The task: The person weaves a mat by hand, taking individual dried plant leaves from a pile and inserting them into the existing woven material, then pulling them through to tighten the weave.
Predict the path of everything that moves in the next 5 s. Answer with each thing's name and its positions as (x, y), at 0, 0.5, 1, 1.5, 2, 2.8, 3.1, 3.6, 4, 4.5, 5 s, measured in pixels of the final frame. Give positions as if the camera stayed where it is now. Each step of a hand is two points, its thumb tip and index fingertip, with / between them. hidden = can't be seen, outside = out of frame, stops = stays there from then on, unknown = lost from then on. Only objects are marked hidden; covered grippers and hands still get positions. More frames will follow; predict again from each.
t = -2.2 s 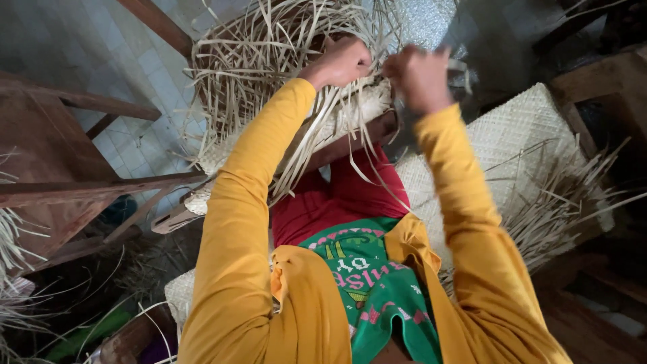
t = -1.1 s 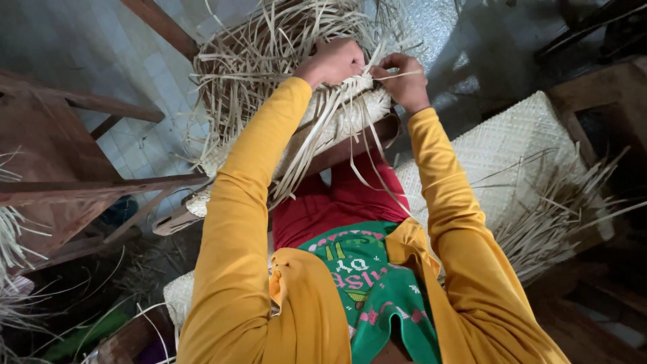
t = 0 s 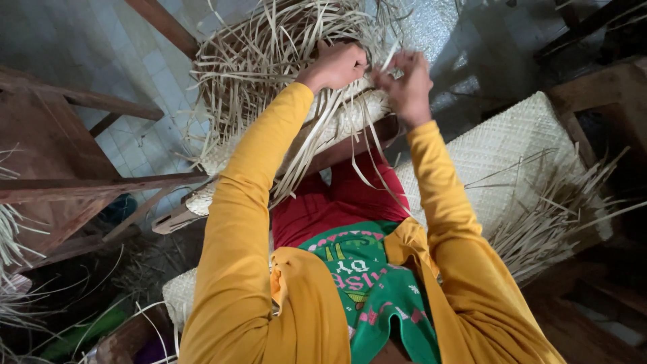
partly woven leaf mat on a wooden clamp: (305, 124) (306, 124) (306, 123) (306, 123) (306, 124) (305, 123) (305, 126) (305, 124) (310, 134) (307, 140) (307, 139)
left hand: (361, 69)/(357, 78) (360, 70)/(353, 76) (367, 74)/(357, 78) (361, 74)/(355, 77) (370, 76)/(356, 76) (370, 74)/(362, 76) (371, 84)/(363, 85) (378, 88)/(371, 90) (381, 104)/(372, 105) (378, 94)/(369, 99) (381, 86)/(377, 85)
right hand: (371, 75)/(384, 76) (366, 85)/(375, 83) (371, 73)/(378, 73) (376, 64)/(382, 66) (367, 99)/(382, 87) (505, 161)/(515, 183) (439, 77)/(445, 70) (406, 84)/(406, 90) (410, 96)/(411, 100) (387, 107)/(384, 102) (380, 107)/(381, 101)

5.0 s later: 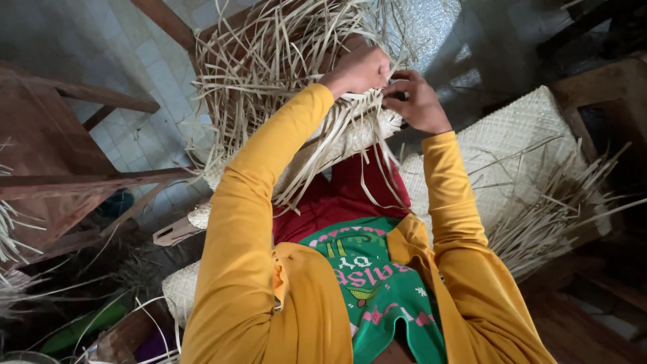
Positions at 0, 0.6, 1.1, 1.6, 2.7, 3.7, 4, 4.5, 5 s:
left hand: (385, 82)/(381, 80) (386, 90)/(388, 96) (409, 89)/(405, 90) outside (377, 85)/(377, 81) (378, 83)/(379, 82) (376, 78)/(372, 79) (373, 69)/(374, 72) (370, 84)/(375, 87)
right hand: (384, 104)/(384, 97) (385, 106)/(385, 95) (379, 102)/(385, 85) (375, 92)/(383, 89) (378, 96)/(387, 93) (379, 99)/(385, 92) (380, 96)/(384, 92) stops

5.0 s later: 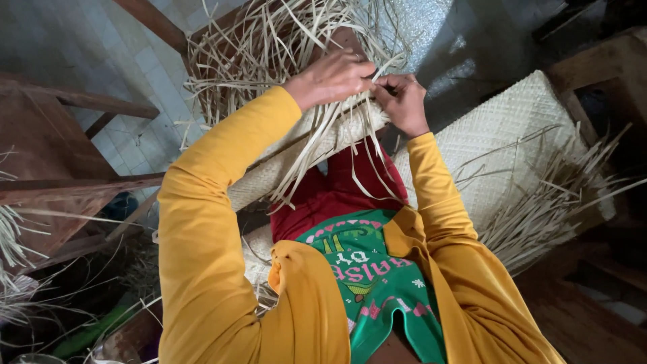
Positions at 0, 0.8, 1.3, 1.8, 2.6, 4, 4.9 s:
left hand: (361, 80)/(366, 82) (346, 79)/(354, 73) (305, 52)/(326, 45) (357, 79)/(352, 90) (353, 82)/(353, 86) (366, 79)/(356, 91) (366, 79)/(356, 86)
right hand: (374, 90)/(375, 86) (376, 86)/(376, 90) (373, 87)/(376, 87) (372, 87)/(377, 86) (371, 92)/(372, 93) (381, 74)/(377, 78) (371, 104)/(368, 101)

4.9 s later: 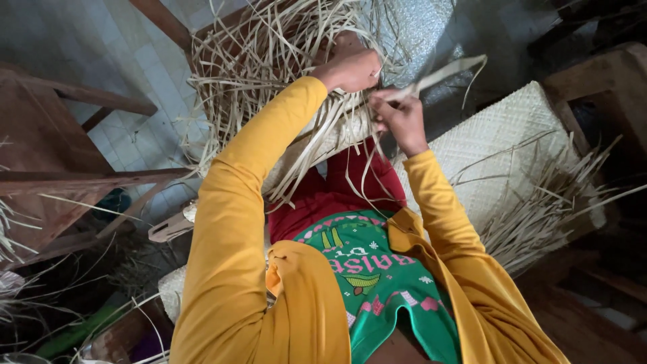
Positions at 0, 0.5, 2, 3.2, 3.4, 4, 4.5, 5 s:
left hand: (371, 78)/(361, 84) (374, 76)/(361, 85) (389, 140)/(387, 138) (311, 83)/(319, 74) (313, 82)/(318, 74) (295, 69)/(291, 71) (298, 74)/(289, 89) (313, 77)/(314, 82)
right hand: (376, 102)/(374, 99) outside/(645, 127) (394, 102)/(396, 97) (346, 92)/(355, 68) (347, 90)/(360, 72) (334, 100)/(323, 83) (324, 108)/(316, 94) (314, 127)/(309, 111)

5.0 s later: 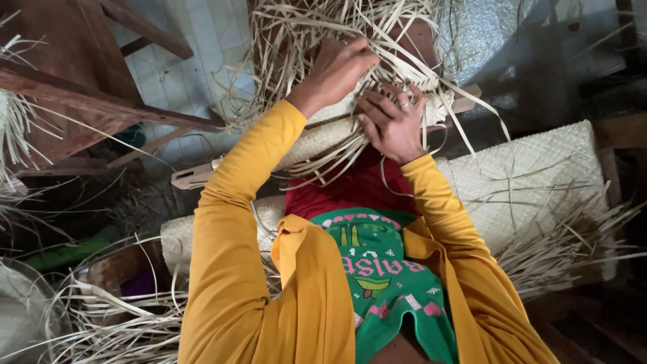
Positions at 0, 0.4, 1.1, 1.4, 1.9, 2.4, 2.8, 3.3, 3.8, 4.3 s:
partly woven leaf mat on a wooden clamp: (332, 111) (342, 110) (347, 106) stops
left hand: (366, 64)/(366, 70) (422, 52)/(443, 46) (415, 119)/(425, 117) (412, 68)/(430, 55) (413, 70)/(426, 61) (410, 68)/(423, 64) (408, 70)/(421, 63) (407, 69)/(419, 62) (415, 64)/(423, 61) (402, 113)/(394, 108)
right hand: (356, 115)/(356, 97) (355, 128)/(352, 108) (458, 84)/(456, 81) (443, 78)/(435, 90) (436, 85)/(436, 90) (440, 96)/(434, 105) (452, 85)/(436, 106) (421, 114)/(427, 106) (411, 104)/(419, 114) (417, 114)/(420, 121)

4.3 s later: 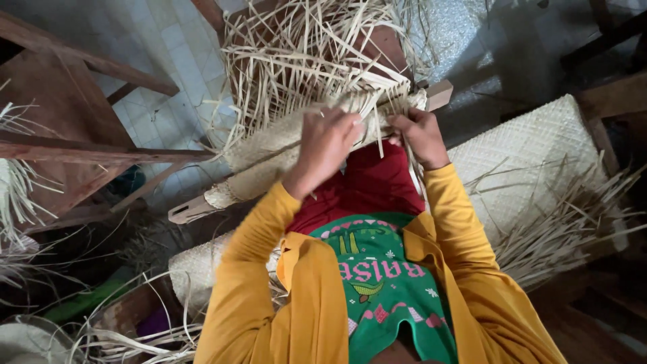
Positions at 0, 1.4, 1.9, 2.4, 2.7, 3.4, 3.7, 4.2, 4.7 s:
left hand: (368, 120)/(360, 116) (365, 127)/(362, 122) (356, 128)/(376, 115) (353, 142)/(364, 138) (363, 145)/(372, 136) (307, 186)/(311, 171) (370, 102)/(373, 100) (366, 97)/(369, 98) (363, 93)/(368, 81)
right hand: (388, 116)/(393, 122) (378, 110)/(379, 114) (391, 117)/(387, 122) (378, 139)/(378, 143) (395, 141)/(385, 150) (405, 147)/(416, 141) (397, 152)/(409, 145) (453, 175)/(470, 146) (496, 178)/(505, 149)

